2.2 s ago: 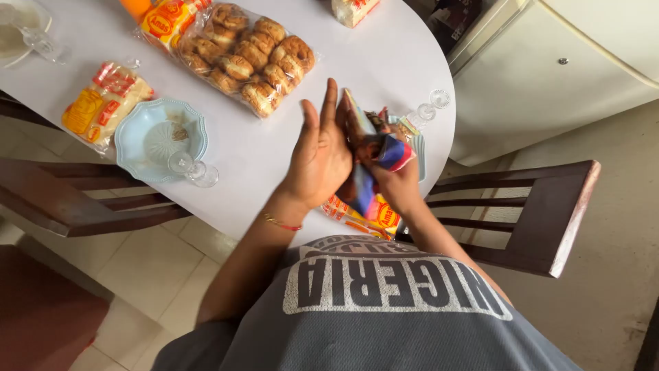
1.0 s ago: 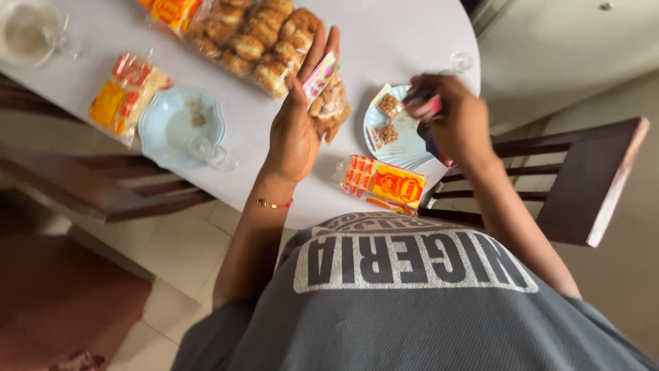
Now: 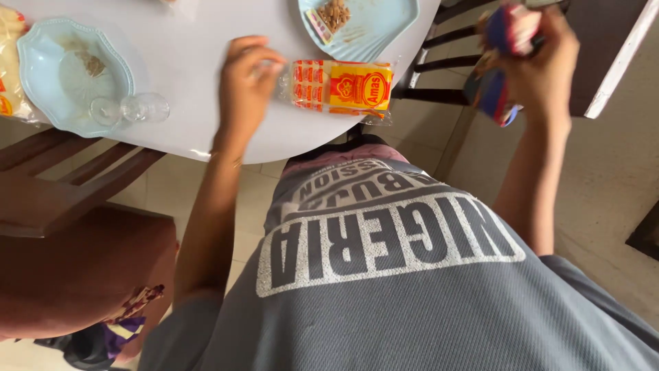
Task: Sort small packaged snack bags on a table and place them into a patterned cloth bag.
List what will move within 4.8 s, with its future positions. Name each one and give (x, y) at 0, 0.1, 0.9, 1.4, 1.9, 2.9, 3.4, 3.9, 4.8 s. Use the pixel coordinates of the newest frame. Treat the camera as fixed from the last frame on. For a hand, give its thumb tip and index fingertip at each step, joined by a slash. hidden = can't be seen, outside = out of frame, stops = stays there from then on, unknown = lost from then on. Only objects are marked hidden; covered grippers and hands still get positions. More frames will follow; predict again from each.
patterned multicolour cloth: (502, 62) (488, 60) (480, 69) (471, 84) (460, 104) (334, 198) (300, 159) (333, 182) (380, 21)
small clear snack packet: hidden hidden (296, 9) (291, 24) (246, 85) (190, 204) (214, 203) (217, 215) (266, 113)
left hand: (278, 65)/(280, 62) (301, 51)/(300, 48) (298, 40)/(302, 40) (292, 38)/(289, 43) (264, 75)/(271, 82) (217, 201)/(198, 180) (199, 197)/(202, 178) (209, 209)/(210, 189) (338, 15)/outside
right hand: (493, 48)/(512, 25) (481, 56)/(498, 33) (476, 64)/(486, 35) (467, 80)/(473, 50) (459, 98)/(468, 74) (319, 193)/(319, 191) (295, 166)/(284, 162) (338, 179)/(336, 161) (393, 58)/(383, 34)

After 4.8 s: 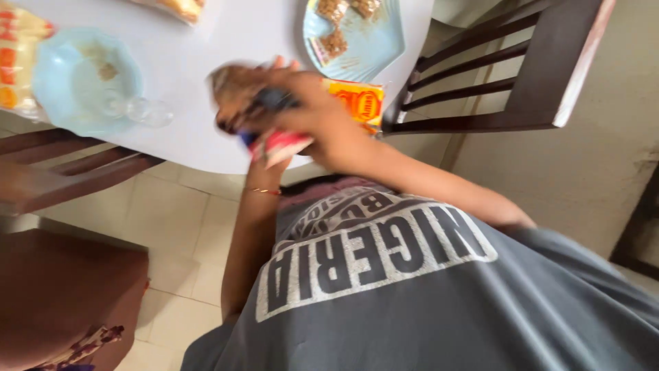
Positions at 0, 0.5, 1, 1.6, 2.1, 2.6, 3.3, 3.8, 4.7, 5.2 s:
patterned multicolour cloth: (263, 111) (342, 16) (308, 73) outside outside (271, 55) (276, 53) (196, 21) outside (268, 98)
small clear snack packet: (190, 173) (219, 103) (173, 3) (135, 43) (152, 41) outside (201, 29) (179, 23) (132, 11) (70, 17)
left hand: (245, 92)/(254, 64) (176, 96)/(192, 66) outside (26, 25)/outside (44, 20)/outside outside (145, 10)/outside (118, 7)/outside (101, 8)/outside outside
right hand: (284, 139)/(262, 125) (348, 27)/outside (306, 71)/(284, 61) outside outside (278, 53)/(261, 56) (253, 60)/(251, 39) (234, 67)/(197, 9) outside (284, 97)/(255, 91)

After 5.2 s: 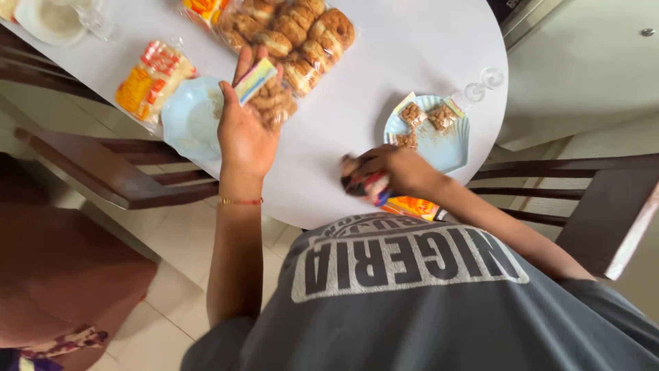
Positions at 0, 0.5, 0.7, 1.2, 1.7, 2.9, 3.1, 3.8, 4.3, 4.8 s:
patterned multicolour cloth: (366, 179) (410, 112) (395, 90) (376, 116) (484, 211) (541, 232) (513, 188) (314, 181) (334, 159) (342, 190)
small clear snack packet: (267, 95) (315, 130) (303, 109) (292, 108) (426, 119) (484, 148) (489, 139) (452, 160) (427, 167) (423, 167)
left hand: (232, 75)/(259, 49) (282, 103)/(315, 80) (269, 100)/(297, 74) (267, 101)/(280, 99) (426, 108)/(437, 103) (487, 156)/(495, 136) (493, 178)/(485, 163) (301, 182)/(296, 169) (324, 159)/(322, 151) (330, 192)/(328, 183)
right hand: (378, 182)/(358, 171) (404, 116)/(399, 101) (392, 119)/(399, 93) (388, 132)/(386, 96) (485, 220)/(491, 191) (554, 237)/(559, 213) (498, 207)/(504, 183) (458, 172)/(447, 160) (440, 178)/(432, 164) (440, 182)/(431, 162)

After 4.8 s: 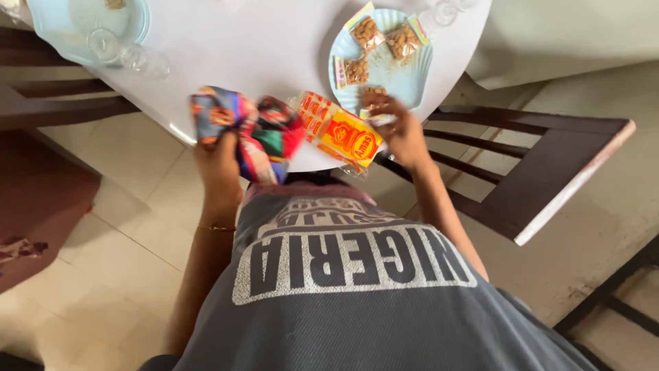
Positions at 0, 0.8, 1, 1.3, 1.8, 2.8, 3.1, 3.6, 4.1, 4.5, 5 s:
patterned multicolour cloth: (247, 132) outside outside outside outside outside hidden outside outside outside outside
left hand: (230, 134)/(230, 122) outside outside outside outside unknown
right hand: (371, 130)/(364, 103) outside outside outside outside outside unknown

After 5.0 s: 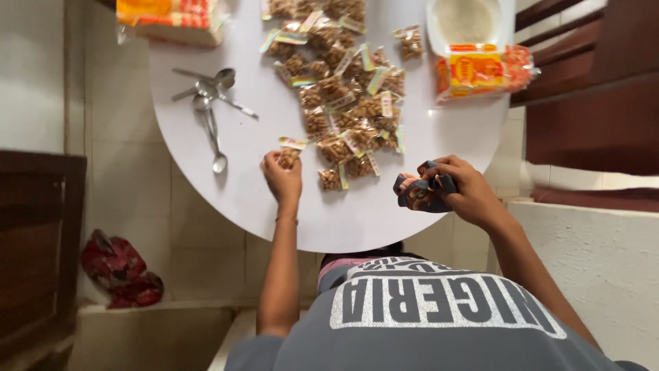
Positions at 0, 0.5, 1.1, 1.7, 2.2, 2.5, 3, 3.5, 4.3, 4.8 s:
patterned multicolour cloth: (422, 190) (552, 204) outside outside outside outside outside outside outside outside
small clear snack packet: (290, 154) (460, 173) outside outside outside outside outside outside outside outside
left hand: (299, 160)/(282, 153) (480, 176)/(483, 167) outside outside outside outside outside outside outside outside
right hand: (440, 192)/(428, 178) (569, 209)/(563, 197) outside outside outside outside outside outside outside outside

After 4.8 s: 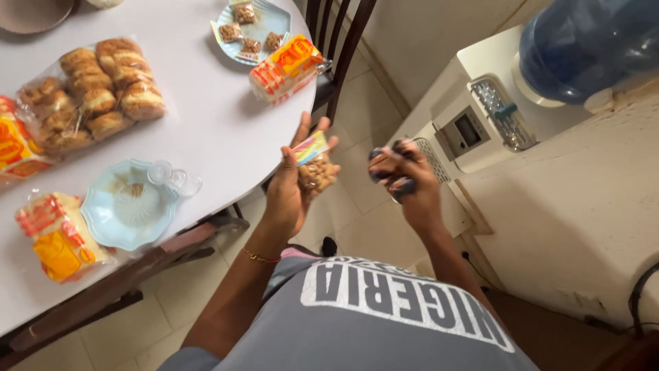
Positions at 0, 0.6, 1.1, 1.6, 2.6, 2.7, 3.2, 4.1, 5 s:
patterned multicolour cloth: (393, 168) (296, 120) (225, 43) outside (224, 1) outside outside (183, 15) (232, 45)
small clear snack packet: (314, 165) (255, 106) (214, 65) (187, 41) outside outside (124, 16) (146, 23) (150, 24)
left hand: (286, 144)/(308, 115) (256, 102)/(276, 84) (182, 37)/(208, 25) outside outside outside (81, 8)/outside (69, 1)/outside (96, 3)/outside
right hand: (388, 173)/(381, 149) (288, 119)/(289, 100) (228, 42)/(218, 23) outside (232, 7)/(213, 5) outside outside (163, 45)/(156, 27) (249, 44)/(233, 34)

